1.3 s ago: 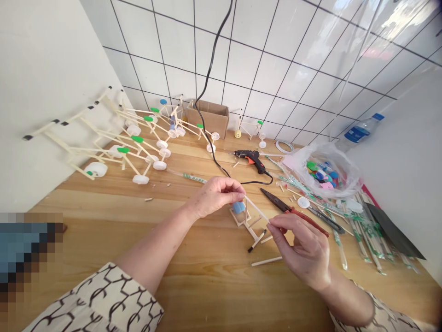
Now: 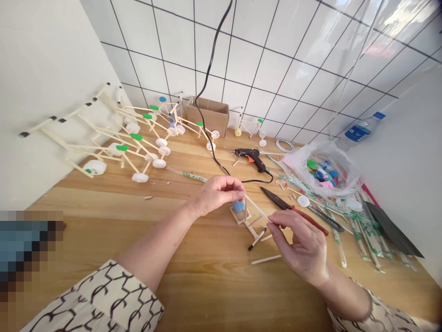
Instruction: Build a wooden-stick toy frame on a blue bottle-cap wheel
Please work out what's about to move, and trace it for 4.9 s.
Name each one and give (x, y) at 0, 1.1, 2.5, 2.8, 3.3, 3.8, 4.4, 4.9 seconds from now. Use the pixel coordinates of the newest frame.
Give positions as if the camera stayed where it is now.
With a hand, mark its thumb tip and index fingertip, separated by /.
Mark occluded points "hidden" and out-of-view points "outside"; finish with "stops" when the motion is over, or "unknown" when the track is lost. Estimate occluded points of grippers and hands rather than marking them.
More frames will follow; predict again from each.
pale wooden stick: (267, 259) (267, 259) (267, 259) (267, 259) (267, 259) (267, 259) (267, 259) (273, 267)
left hand: (247, 196)/(243, 196) (247, 196)/(244, 196) (247, 193)/(245, 193) (247, 192)/(245, 192) (248, 194)/(246, 193) (248, 195)/(246, 194) (244, 185)/(241, 184) (250, 200)/(236, 221)
right hand: (273, 226)/(270, 222) (274, 226)/(268, 225) (274, 228)/(270, 223) (274, 230)/(272, 224) (275, 230)/(276, 225) (274, 228)/(274, 227) (284, 231)/(285, 224) (278, 280)/(274, 280)

